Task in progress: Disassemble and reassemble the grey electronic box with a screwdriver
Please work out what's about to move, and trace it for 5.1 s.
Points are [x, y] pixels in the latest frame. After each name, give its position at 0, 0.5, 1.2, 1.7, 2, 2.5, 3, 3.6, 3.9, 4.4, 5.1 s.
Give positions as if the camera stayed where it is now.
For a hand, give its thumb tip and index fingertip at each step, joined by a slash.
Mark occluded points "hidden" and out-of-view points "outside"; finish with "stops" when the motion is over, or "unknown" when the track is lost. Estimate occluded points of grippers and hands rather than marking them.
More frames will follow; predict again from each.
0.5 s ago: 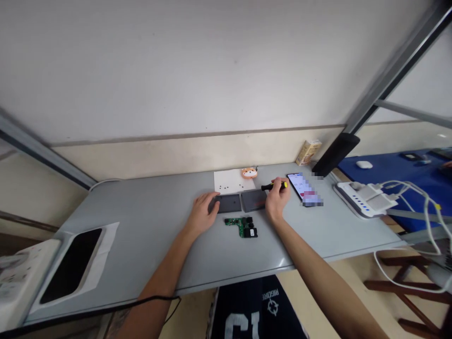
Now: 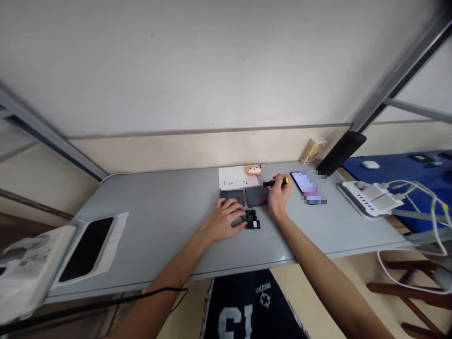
black and yellow screwdriver: [270, 183] [270, 183] [266, 183] [262, 184] [260, 185] [262, 183] [259, 184] [256, 188] [258, 188] [273, 198] [264, 220]
left hand: [247, 223]/[246, 218] [220, 197]/[221, 197] [223, 204]/[224, 204] [223, 204]/[225, 202] [223, 203]/[225, 201] [221, 201]/[224, 198] [219, 199]/[222, 195] [220, 199]/[223, 195] [220, 199]/[223, 195] [220, 200]/[223, 193] [215, 198]/[217, 192]
right hand: [280, 174]/[275, 180] [281, 174]/[275, 179] [275, 173]/[270, 180] [269, 175]/[265, 180] [267, 174]/[264, 180] [267, 172]/[263, 178] [265, 173]/[262, 181] [261, 177]/[260, 183] [262, 178]/[261, 184] [279, 192]/[278, 197] [246, 231]/[246, 222]

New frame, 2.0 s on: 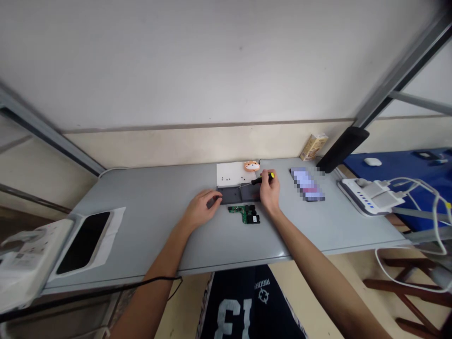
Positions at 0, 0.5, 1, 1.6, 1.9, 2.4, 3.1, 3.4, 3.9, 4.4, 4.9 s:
black and yellow screwdriver: [258, 181] [259, 179] [256, 180] [253, 184] [255, 184] [270, 195] [261, 216] [248, 187] [248, 192] [247, 193] [257, 184]
green circuit board: [246, 213] [246, 213] [246, 213] [246, 213] [246, 213] [246, 213] [240, 216] [232, 190] [231, 193] [230, 194] [235, 194]
left hand: [220, 199]/[222, 197] [218, 196]/[221, 194] [216, 195]/[220, 191] [217, 195]/[220, 191] [217, 195]/[220, 191] [217, 196]/[220, 189] [212, 194]/[214, 188] [213, 195]/[216, 189] [214, 197]/[218, 189] [213, 196]/[217, 189] [230, 192]/[233, 180]
right hand: [265, 170]/[262, 176] [265, 168]/[261, 174] [263, 170]/[260, 177] [258, 173]/[257, 179] [259, 174]/[259, 180] [275, 189]/[275, 194] [242, 227]/[242, 218] [234, 199]/[235, 193] [234, 201]/[234, 195] [231, 205]/[232, 196] [245, 186]/[240, 179]

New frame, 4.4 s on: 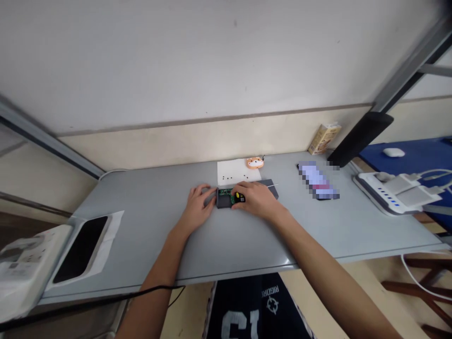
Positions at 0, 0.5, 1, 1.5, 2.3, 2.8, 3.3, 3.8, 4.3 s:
black and yellow screwdriver: [250, 193] [260, 183] [265, 161] [261, 166] [261, 168] [257, 171] [256, 171] [254, 172] [252, 174]
left hand: [214, 197]/[218, 189] [231, 193]/[234, 179] [240, 204]/[244, 179] [237, 204]/[242, 180] [235, 188]/[235, 182] [231, 185]/[234, 187] [231, 187]/[235, 188] [240, 200]/[242, 183] [239, 201]/[242, 185]
right hand: [233, 207]/[234, 196] [246, 185]/[241, 178] [268, 146]/[264, 159] [263, 155]/[262, 166] [271, 151]/[264, 166] [264, 155]/[259, 169] [262, 154]/[259, 167] [256, 160]/[257, 166] [251, 164]/[254, 169]

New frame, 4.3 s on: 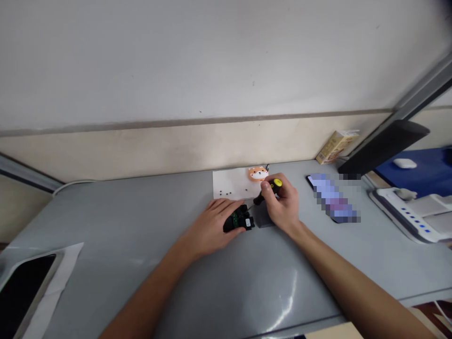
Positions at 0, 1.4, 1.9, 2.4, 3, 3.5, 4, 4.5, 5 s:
left hand: [243, 228]/[247, 206] [243, 229]/[247, 206] [243, 229]/[246, 213] [242, 231]/[242, 222] [244, 227]/[246, 217] stops
right hand: [262, 183]/[264, 189] [259, 186]/[263, 192] [252, 191]/[262, 197] [253, 182]/[250, 192] [273, 166]/[258, 176] [276, 169]/[257, 186] [262, 173]/[262, 180] [265, 178]/[270, 184] [271, 171]/[267, 180]

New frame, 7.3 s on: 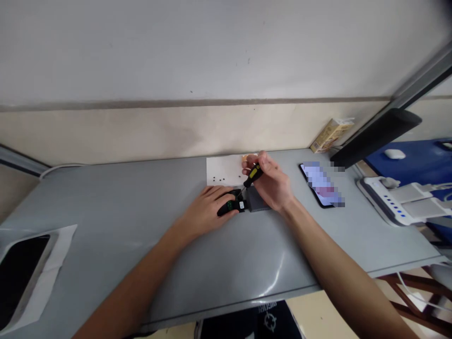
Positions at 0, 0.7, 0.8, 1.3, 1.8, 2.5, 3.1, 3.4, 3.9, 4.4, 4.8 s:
right hand: [261, 157]/[260, 167] [256, 160]/[262, 167] [255, 158]/[262, 168] [255, 160]/[259, 166] [260, 156]/[255, 164] [256, 157]/[261, 167] [263, 154]/[260, 166] [260, 156]/[258, 162] [267, 149]/[256, 160] [263, 151]/[253, 163] [268, 153]/[252, 164]

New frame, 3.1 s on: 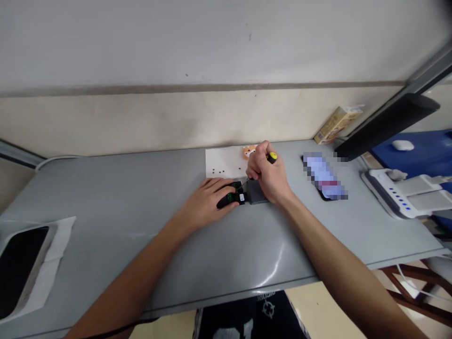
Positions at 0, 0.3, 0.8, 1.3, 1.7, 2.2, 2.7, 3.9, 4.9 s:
black and yellow screwdriver: [259, 169] [250, 169] [252, 167] [249, 168] [256, 167] [259, 171] [260, 171] [255, 166] [258, 157]
left hand: [236, 202]/[238, 194] [235, 202]/[238, 194] [236, 203]/[235, 195] [236, 202]/[237, 194] [236, 202]/[238, 194] [236, 202]/[238, 195] [236, 202]/[238, 194] [235, 203]/[238, 193] [219, 179]/[222, 174]
right hand: [264, 142]/[261, 156] [261, 145]/[258, 152] [269, 137]/[257, 150] [264, 140]/[253, 153] [270, 141]/[252, 155] [268, 142]/[257, 156] [263, 143]/[263, 157] [253, 148]/[254, 156] [264, 140]/[263, 151]

